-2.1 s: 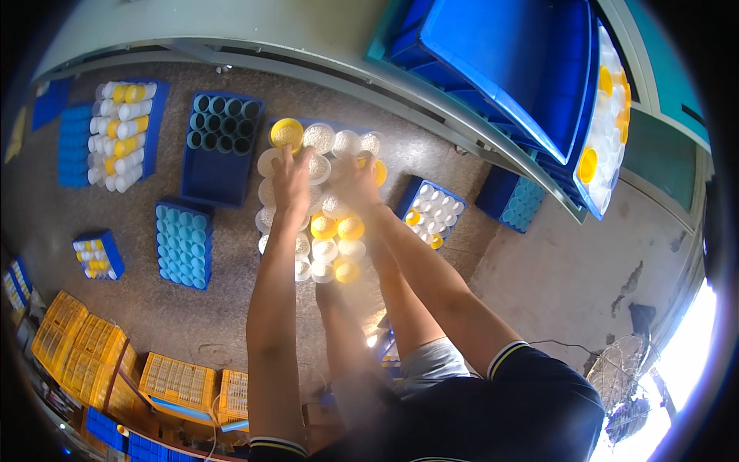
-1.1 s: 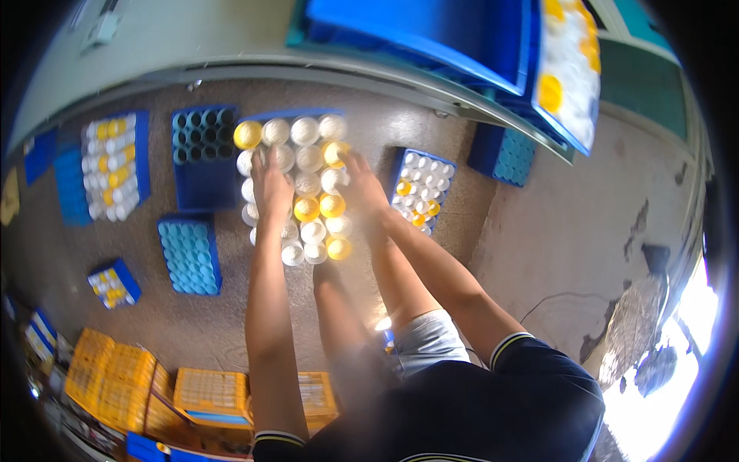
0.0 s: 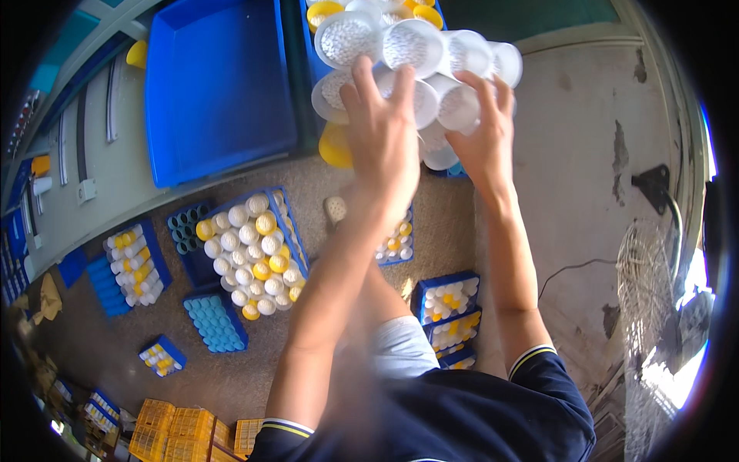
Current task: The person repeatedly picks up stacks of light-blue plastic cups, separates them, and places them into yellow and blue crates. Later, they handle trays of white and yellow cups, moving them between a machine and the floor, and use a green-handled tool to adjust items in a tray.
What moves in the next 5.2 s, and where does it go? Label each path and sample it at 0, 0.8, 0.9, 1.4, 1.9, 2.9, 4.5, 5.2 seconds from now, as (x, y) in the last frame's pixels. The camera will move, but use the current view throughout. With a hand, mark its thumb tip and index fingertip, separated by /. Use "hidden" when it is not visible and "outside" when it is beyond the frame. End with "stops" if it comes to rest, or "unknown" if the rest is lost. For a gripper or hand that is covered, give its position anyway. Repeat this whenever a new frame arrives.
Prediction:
bunch of mostly white cups: (410, 87) (386, 263) (387, 251) (387, 244) (388, 251) stops
bunch of white and yellow cups: (374, 12) (374, 12) (374, 12) (374, 12) (374, 12) (489, 161) (385, 208) (385, 208)
blue plastic bin: (219, 90) (219, 90) (219, 90) (219, 90) (219, 90) (219, 90) (219, 90) (216, 286)
blue plastic bin: (372, 35) (372, 35) (372, 35) (372, 35) (372, 35) (372, 35) (372, 35) (403, 110)
left hand: (390, 116)/(403, 78) (378, 280)/(380, 261) (380, 268)/(382, 250) (386, 264)/(381, 243) (384, 142)/(384, 125) (450, 215)/(482, 172) (285, 201)/(271, 194) (258, 337)/(255, 329)
right hand: (452, 128)/(459, 80) (400, 278)/(398, 259) (403, 263)/(398, 246) (405, 262)/(405, 242) (449, 200)/(451, 188) (510, 206)/(530, 168) (410, 226)/(408, 215) (452, 143)/(442, 144)

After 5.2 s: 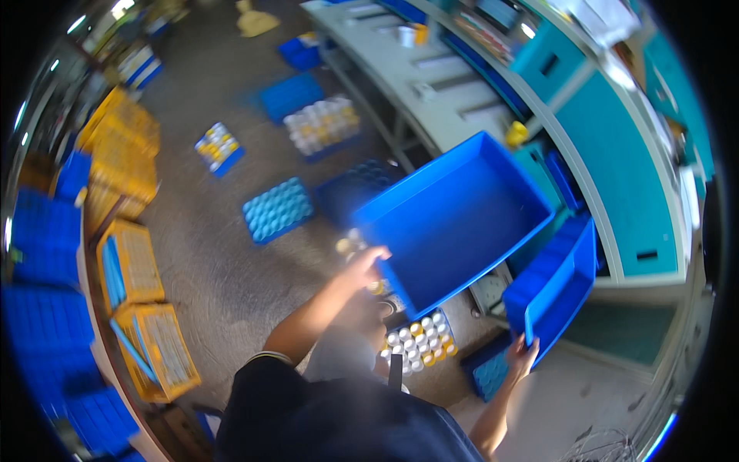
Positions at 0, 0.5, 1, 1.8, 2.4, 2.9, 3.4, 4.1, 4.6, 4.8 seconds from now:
blue plastic bin: (454, 222) (193, 329) (121, 277) (61, 174) (59, 180) (62, 178) (62, 178) (62, 178) (62, 178) hidden
blue plastic bin: (557, 289) (364, 257) (163, 179) (115, 115) (90, 124) (87, 131) hidden hidden hidden hidden
blue tray of white and yellow cups: (219, 149) (219, 149) (219, 149) (219, 149) (219, 149) (219, 149) (219, 149) (218, 144) (208, 162) (196, 202)
left hand: (386, 256)/(387, 252) (201, 364)/(202, 364) (135, 319)/(138, 316) (65, 177)/(67, 176) (63, 172)/(66, 173) (156, 167)/(161, 168) (209, 127)/(210, 124) (218, 127)/(217, 128) (208, 164)/(212, 163) (193, 174)/(197, 173)
right hand: (531, 337)/(527, 333) (409, 322)/(409, 331) (210, 210)/(210, 219) (144, 118)/(145, 121) (113, 117)/(115, 118) (108, 149)/(111, 151) (136, 154)/(137, 160) (135, 163)/(135, 169) (43, 250)/(38, 250) (23, 280)/(20, 279)

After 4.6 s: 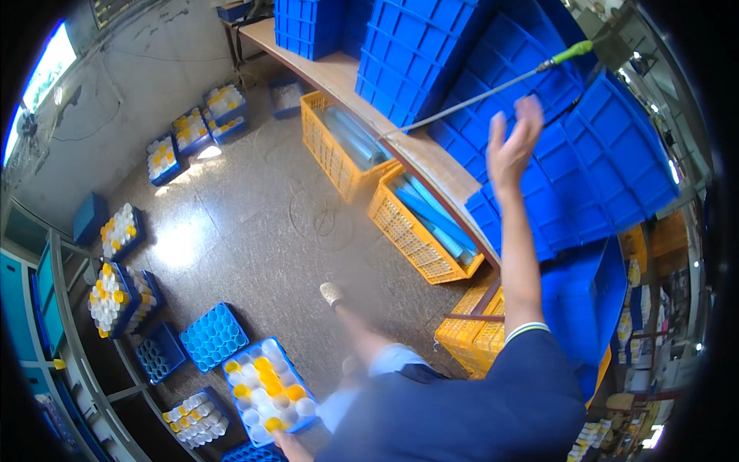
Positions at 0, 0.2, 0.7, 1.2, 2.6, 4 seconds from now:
blue tray of white and yellow cups: (269, 390) (236, 335) (240, 274) (239, 279) (238, 253) (135, 201)
green-handled air blow gun: (573, 52) (538, 72) (391, 170) (262, 271) (249, 206) (163, 159)
left hand: (256, 388)/(261, 389) (244, 373)/(248, 375) (237, 308)/(234, 317) (240, 319)/(234, 333) (230, 302)/(224, 312) (158, 255)/(167, 261)
right hand: (499, 120)/(517, 107) (530, 34)/(543, 33) (460, 4)/(454, 2) (280, 273)/(281, 260) (259, 213)/(269, 207) (170, 162)/(180, 157)

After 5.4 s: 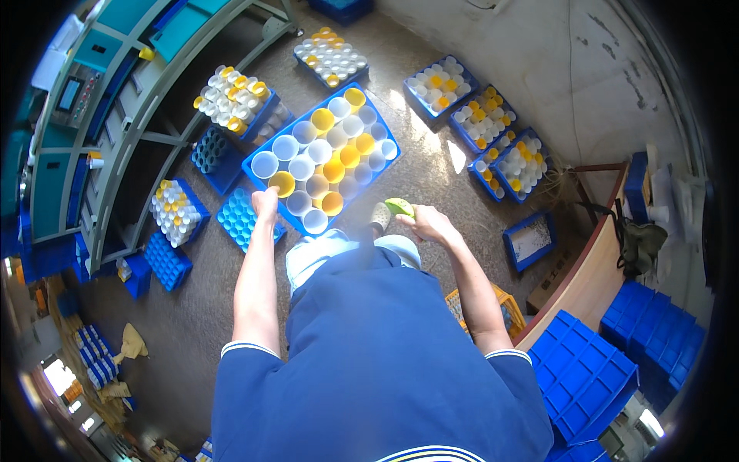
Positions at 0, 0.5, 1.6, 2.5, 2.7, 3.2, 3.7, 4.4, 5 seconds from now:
blue tray of white and yellow cups: (322, 159) (313, 159) (300, 101) (183, 43) (176, 24) stops
blue tray of mostly white cups: (440, 88) (440, 88) (440, 88) (440, 88) (440, 88) (440, 88) (440, 88) (441, 85) (436, 73)
green-handled air blow gun: (400, 208) (375, 217) (395, 105) (345, 76) (343, 58) (382, 97) (413, 177) (361, 178) (439, 175)
left hand: (275, 187)/(274, 195) (275, 180)/(276, 185) (260, 136)/(261, 151) (179, 67)/(193, 71) (206, 45)/(214, 55) (263, 145)/(264, 152) (336, 87)/(333, 92) (411, 96)/(407, 103) (386, 69)/(383, 73)
right hand: (397, 216)/(409, 220) (376, 228)/(388, 223) (390, 117)/(406, 109) (337, 79)/(353, 83) (332, 66)/(351, 60) (364, 102)/(388, 100) (396, 173)/(405, 175) (354, 166)/(355, 174) (430, 167)/(435, 172)

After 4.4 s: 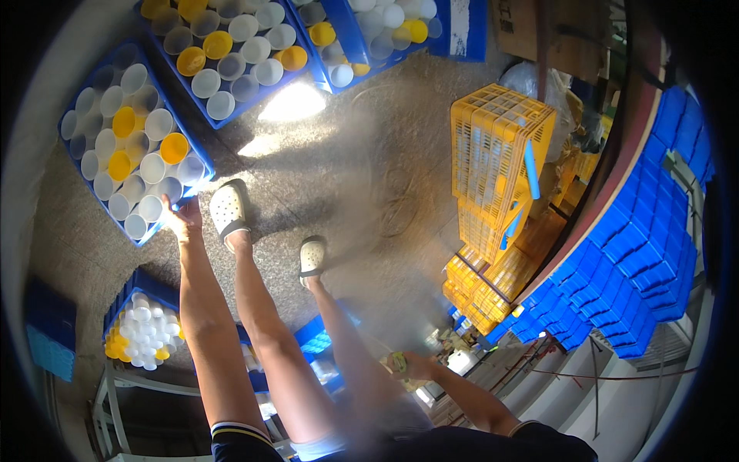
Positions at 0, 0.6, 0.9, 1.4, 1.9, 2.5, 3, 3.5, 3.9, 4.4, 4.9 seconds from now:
blue tray of mostly white cups: (133, 144) (169, 286) (331, 386) (374, 418) (386, 433) (437, 410) (437, 406) (420, 396) (427, 406) (439, 409) (444, 413)
green-handled air blow gun: (397, 363) (437, 313) (441, 351) (455, 388) (477, 371) (531, 300) (516, 319) (494, 358) (488, 376) (481, 399) (495, 378)
left hand: (162, 193)/(172, 187) (187, 342)/(183, 327) (302, 380)/(298, 379) (348, 391)/(336, 386) (365, 404)/(356, 398) (400, 390)/(392, 384) (399, 386)/(396, 380) (386, 377)/(385, 373) (396, 383)/(392, 376) (407, 383)/(391, 386) (411, 387)/(401, 383)
right hand: (391, 376)/(395, 369) (435, 338)/(425, 309) (453, 359)/(449, 338) (467, 390)/(471, 374) (486, 375)/(493, 355) (534, 308)/(541, 283) (525, 321)/(527, 298) (507, 356)/(502, 343) (502, 369)/(502, 361) (498, 386)/(498, 384) (511, 370)/(510, 361)

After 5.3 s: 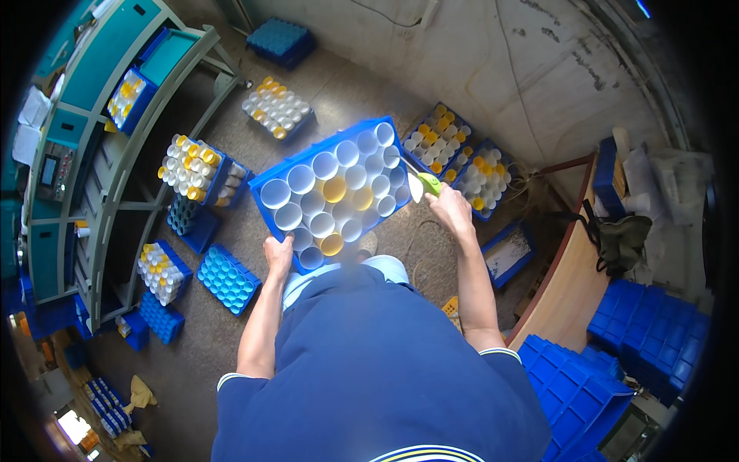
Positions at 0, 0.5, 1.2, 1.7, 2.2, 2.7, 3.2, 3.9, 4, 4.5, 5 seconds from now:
blue tray of mostly white cups: (333, 193) (335, 195) (340, 201) (331, 194) (322, 181) (262, 147) (220, 129) (186, 85) (183, 76) (163, 50) (163, 50)
green-handled air blow gun: (430, 184) (423, 177) (350, 198) (396, 224) (439, 165) (329, 148) (259, 76) (270, 28) (271, 32) (274, 56) (136, 111)
left hand: (291, 235)/(286, 236) (293, 235)/(287, 231) (300, 234)/(285, 222) (293, 229)/(291, 237) (281, 226)/(282, 228) (237, 190)/(240, 199) (206, 175)/(207, 186) (185, 117)/(186, 121) (189, 94)/(191, 98) (181, 96)/(180, 106) (230, 270)/(234, 270)
right hand: (426, 195)/(439, 192) (422, 188)/(432, 186) (368, 214)/(373, 203) (411, 239)/(413, 229) (447, 177)/(454, 173) (334, 153)/(344, 141) (257, 82)/(269, 73) (267, 32)/(279, 26) (269, 35)/(280, 30) (270, 61)/(280, 58) (135, 109)/(140, 117)

